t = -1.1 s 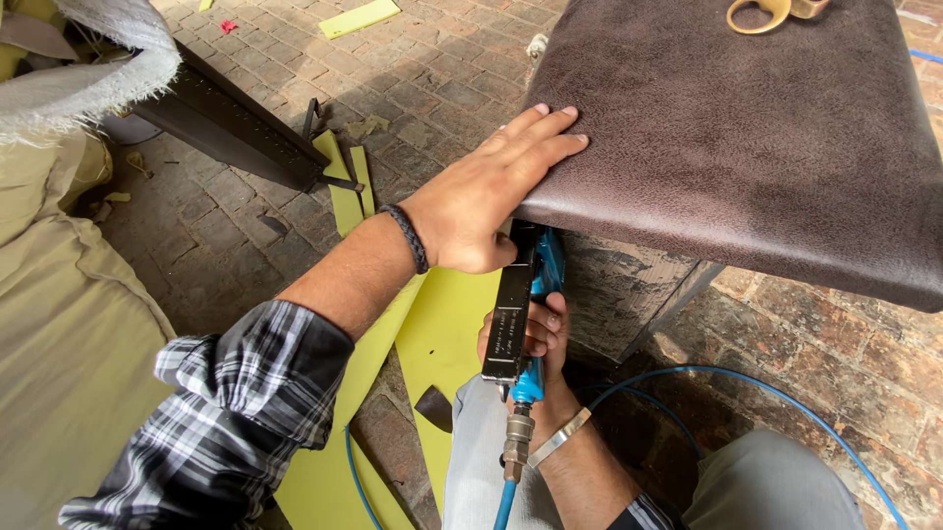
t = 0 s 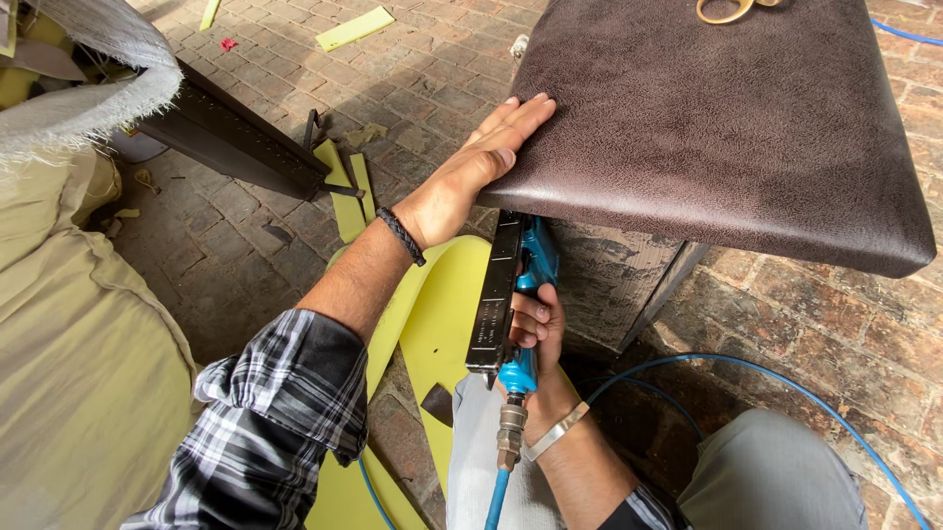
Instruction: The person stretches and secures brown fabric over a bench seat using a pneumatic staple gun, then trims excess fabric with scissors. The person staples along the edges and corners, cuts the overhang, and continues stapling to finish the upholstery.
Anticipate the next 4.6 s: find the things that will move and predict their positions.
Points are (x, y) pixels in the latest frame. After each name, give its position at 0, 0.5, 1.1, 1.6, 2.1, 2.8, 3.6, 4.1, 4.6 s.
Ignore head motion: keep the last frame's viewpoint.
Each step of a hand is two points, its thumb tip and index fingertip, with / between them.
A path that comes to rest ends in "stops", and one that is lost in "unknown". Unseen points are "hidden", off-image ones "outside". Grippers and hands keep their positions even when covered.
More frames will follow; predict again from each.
blue pneumatic staple gun: (517, 299) (627, 353) outside hidden hidden hidden hidden hidden hidden
brass-handled scissors: (735, 7) (735, 7) (735, 7) (735, 7) (735, 7) (625, 18) (830, 3) outside outside
left hand: (508, 153)/(545, 105) (590, 124)/(575, 68) (795, 112)/(766, 34) outside/(771, 435) (941, 398)/(844, 390) (679, 68)/(609, 84) (833, 48)/(833, 72) outside outside
right hand: (547, 286)/(518, 273) (650, 383)/(614, 334) outside unknown

